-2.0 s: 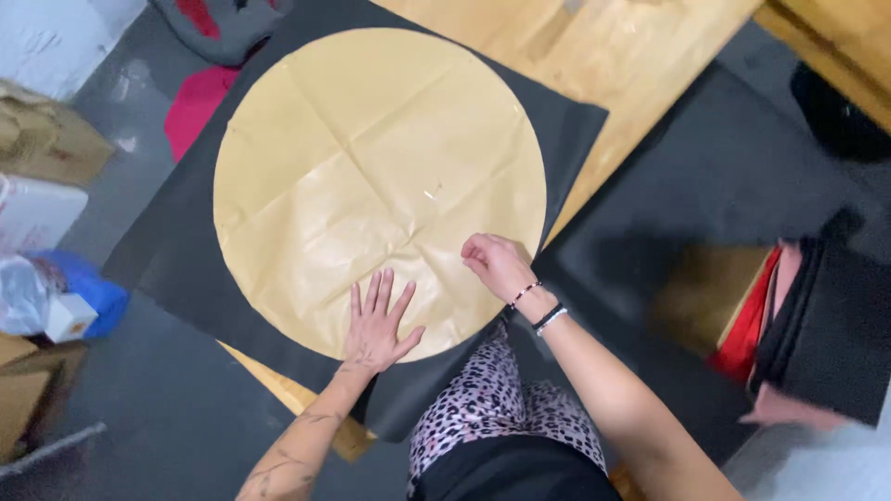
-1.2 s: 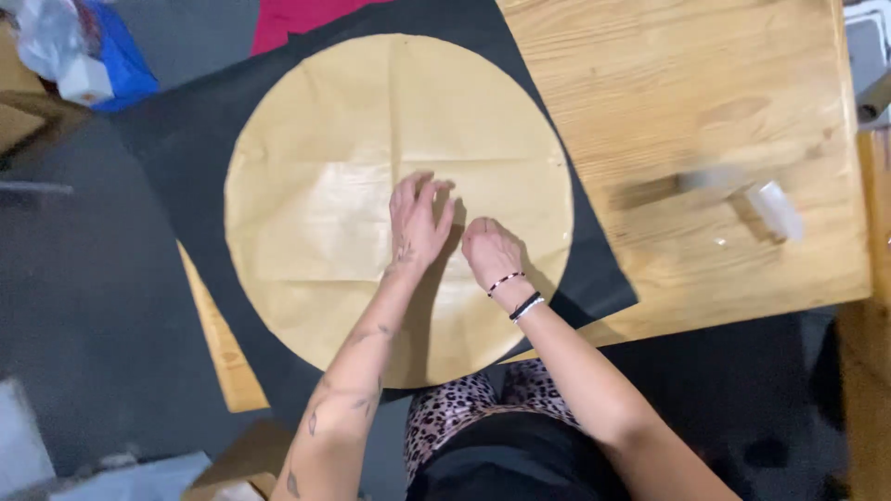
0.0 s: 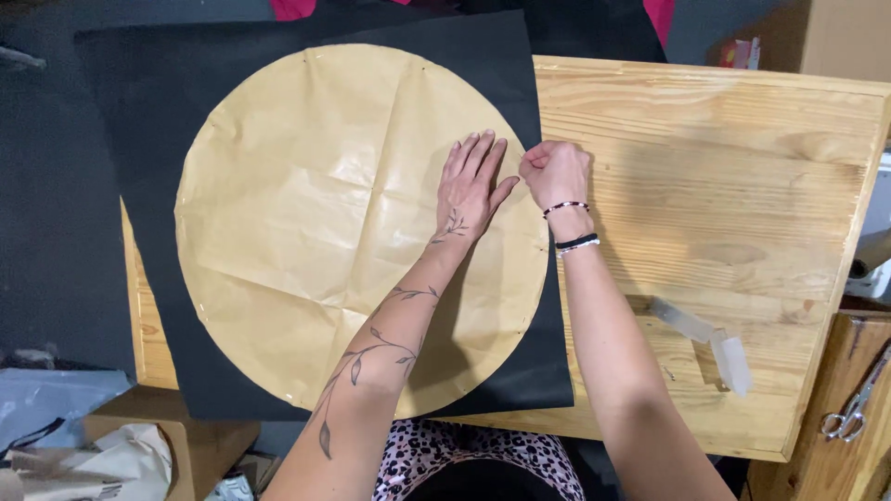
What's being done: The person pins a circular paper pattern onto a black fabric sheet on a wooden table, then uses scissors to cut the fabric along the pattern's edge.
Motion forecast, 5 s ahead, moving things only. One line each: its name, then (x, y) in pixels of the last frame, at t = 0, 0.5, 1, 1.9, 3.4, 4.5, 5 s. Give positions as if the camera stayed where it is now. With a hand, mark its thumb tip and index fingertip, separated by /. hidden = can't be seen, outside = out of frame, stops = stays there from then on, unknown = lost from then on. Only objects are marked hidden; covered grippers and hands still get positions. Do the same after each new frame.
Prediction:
left hand: (519, 178)/(504, 140) (518, 176)/(506, 141) (509, 177)/(502, 145) (335, 281)/(343, 284) (458, 398)/(469, 390) (618, 398)/(624, 382) (677, 346)/(700, 322)
right hand: (524, 166)/(525, 160) (525, 158)/(523, 155) (512, 146)/(538, 144) (479, 353)/(483, 345) (658, 361)/(660, 353) (659, 375)/(669, 374) (695, 346)/(691, 338)

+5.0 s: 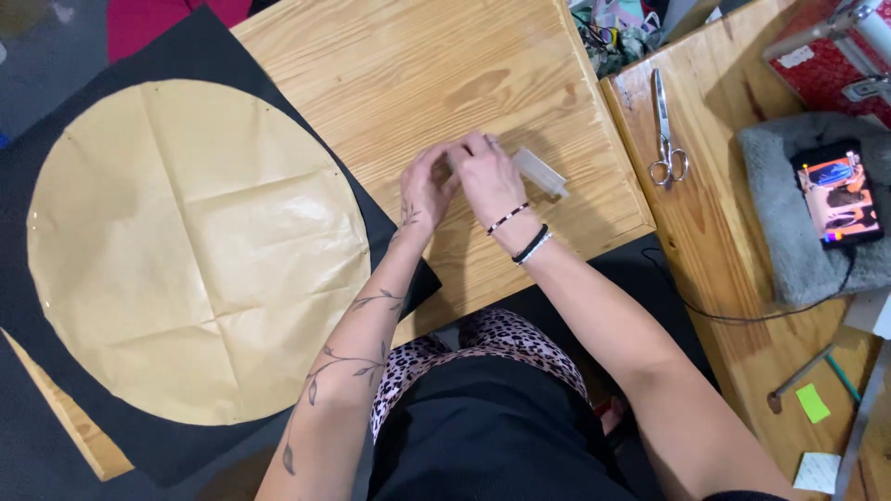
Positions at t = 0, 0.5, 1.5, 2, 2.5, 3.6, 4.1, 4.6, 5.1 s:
metal scissors: (664, 136) (664, 136) (664, 136) (664, 136) (661, 130) (406, 207) (360, 183) stops
clear plastic pin container: (454, 161) (454, 160) (470, 167) (529, 169) stops
translucent plastic container lid: (540, 173) (526, 165) (477, 168) (547, 178) stops
black fabric sheet: (188, 250) (188, 250) (188, 250) (192, 254) (180, 263) (165, 270) (175, 262) (199, 255) (199, 255)
left hand: (465, 177)/(460, 144) (470, 171)/(457, 144) (445, 211)/(423, 173) (400, 319)/(396, 302) (356, 286)/(328, 266) (368, 327)/(371, 322) (356, 313)/(360, 302) (355, 306)/(360, 295) (349, 307)/(357, 296)
right hand: (459, 164)/(452, 159) (529, 189)/(540, 159) (474, 176)/(464, 156) (543, 187)/(564, 165) (661, 164)/(674, 164) (407, 229)/(428, 239) (366, 212)/(384, 214) (361, 214)/(385, 220) (370, 214)/(394, 215)

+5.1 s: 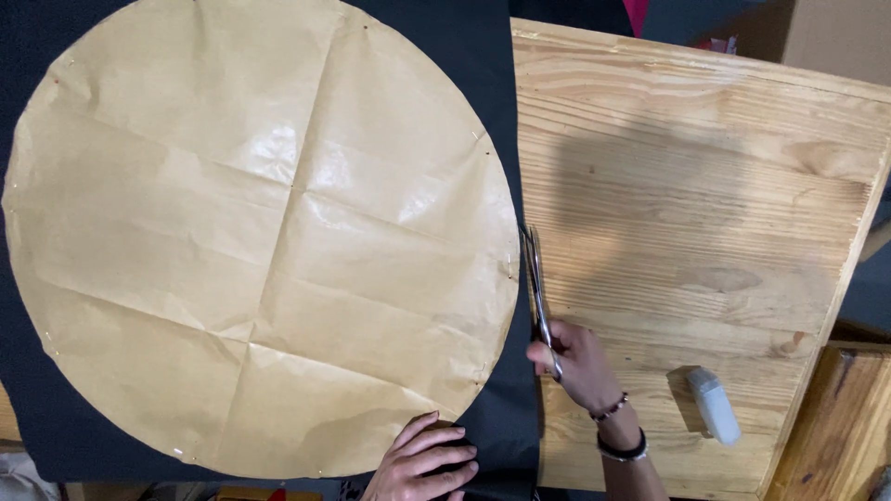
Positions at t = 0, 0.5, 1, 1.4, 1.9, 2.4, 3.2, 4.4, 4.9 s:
metal scissors: (539, 299) (532, 262) (532, 263) (530, 263) (528, 222) (529, 219) (553, 224) (523, 188) (529, 173)
left hand: (470, 495)/(477, 472) (471, 493)/(477, 475) (469, 493)/(475, 473) (467, 482)/(474, 471) (436, 489)/(472, 475) (460, 452)/(481, 438) (427, 112)/(388, 56) unknown
right hand: (525, 349)/(545, 360) (514, 304)/(538, 320) (510, 299)/(540, 319) (520, 305)/(546, 315) (512, 261)/(541, 279) (510, 262)/(549, 282) (547, 276)/(582, 283) (512, 228)/(552, 235) (528, 225)/(556, 224)

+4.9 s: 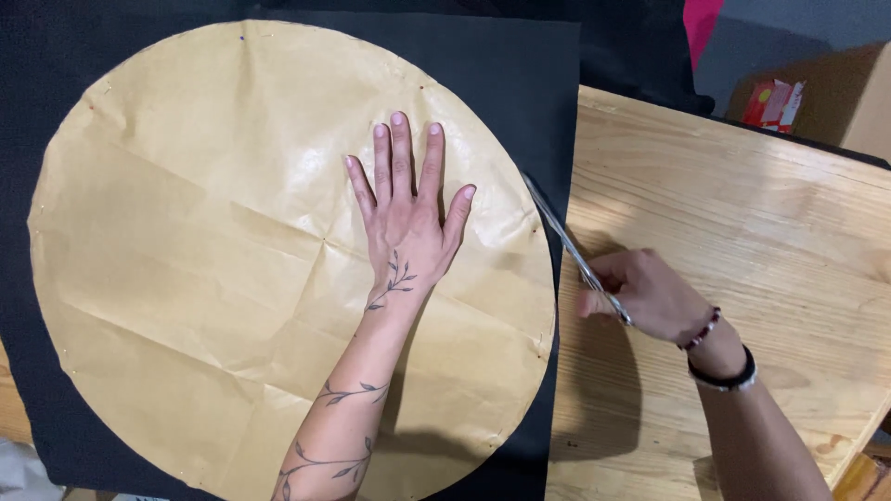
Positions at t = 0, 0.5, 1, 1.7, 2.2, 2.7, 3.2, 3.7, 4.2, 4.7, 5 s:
metal scissors: (576, 255) (557, 229) (559, 221) (547, 193) (551, 192) (526, 163) (520, 159) (528, 162) (529, 163) (497, 124) (505, 126)
left hand: (472, 186)/(437, 126) (476, 186)/(437, 125) (478, 188)/(440, 125) (478, 188)/(437, 124) (477, 191)/(436, 126) (434, 133)/(408, 93) (444, 146)/(412, 84) (442, 147)/(409, 84) (438, 147)/(406, 85) stops
right hand: (569, 312)/(598, 309) (542, 280)/(577, 288) (544, 271)/(589, 273) (535, 245)/(578, 248) (546, 242)/(595, 244) (530, 215)/(581, 217) (516, 215)/(566, 217) (527, 216)/(555, 226) (532, 223)/(586, 205) (499, 176)/(531, 189) (506, 176)/(534, 186)

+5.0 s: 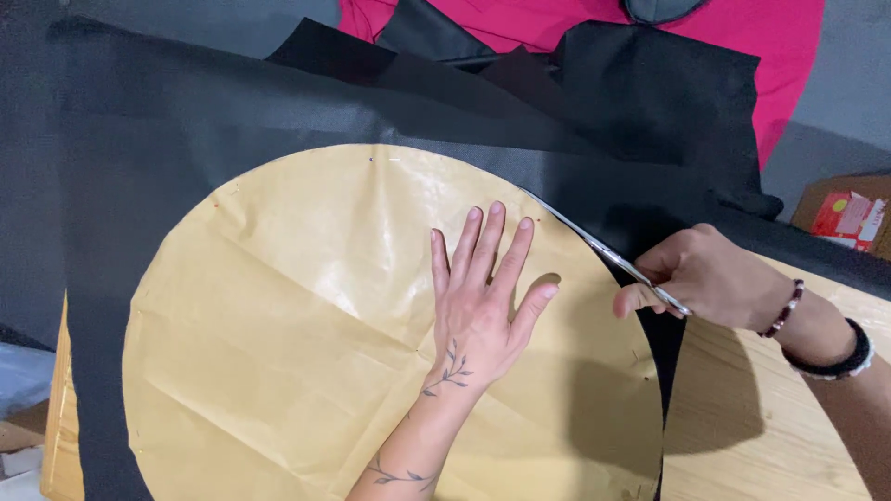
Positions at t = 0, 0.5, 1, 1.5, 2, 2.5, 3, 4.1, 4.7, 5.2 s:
metal scissors: (613, 255) (612, 253) (574, 225) (577, 221) (560, 208) (550, 196) (556, 194) (510, 165) (466, 153) (471, 147)
left hand: (554, 285)/(529, 222) (526, 271)/(495, 217) (468, 220)/(451, 191) (478, 223)/(443, 170) (470, 222)/(428, 169) (468, 221)/(421, 168) (451, 212)/(404, 165) (445, 212)/(391, 169) (416, 204)/(345, 164) (417, 203)/(347, 163)
right hand: (611, 307)/(640, 319) (622, 303)/(631, 317) (579, 274)/(632, 274) (587, 274)/(646, 266) (571, 254)/(631, 241) (562, 246)/(622, 221) (571, 248)/(628, 215) (527, 214)/(574, 193) (491, 195)/(531, 170) (490, 195)/(535, 165)

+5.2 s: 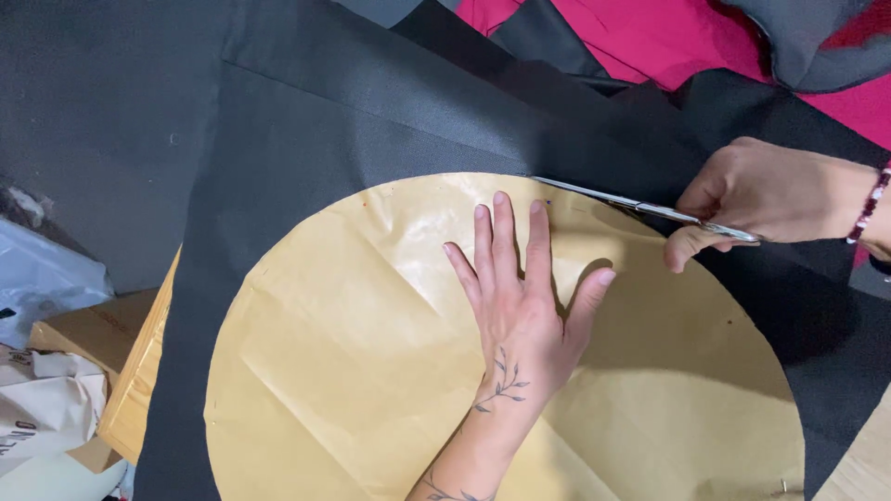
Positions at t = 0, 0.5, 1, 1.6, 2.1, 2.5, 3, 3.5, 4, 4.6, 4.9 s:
metal scissors: (650, 209) (620, 192) (605, 191) (612, 181) (567, 176) (566, 173) (544, 168) (519, 168) (520, 161) (481, 162) (483, 158)
left hand: (609, 271)/(539, 206) (557, 252)/(485, 196) (556, 252)/(484, 194) (549, 251)/(477, 195) (541, 247)/(473, 194) (541, 248)/(473, 195) (469, 229)/(402, 195) stops
right hand: (658, 265)/(727, 251) (643, 246)/(702, 210) (624, 246)/(688, 215) (636, 233)/(687, 216) (594, 228)/(643, 185) (587, 222)/(644, 188) (574, 218)/(624, 163) (547, 214)/(586, 189) (548, 207)/(592, 169) (506, 209)/(548, 163) (510, 203)/(552, 159)

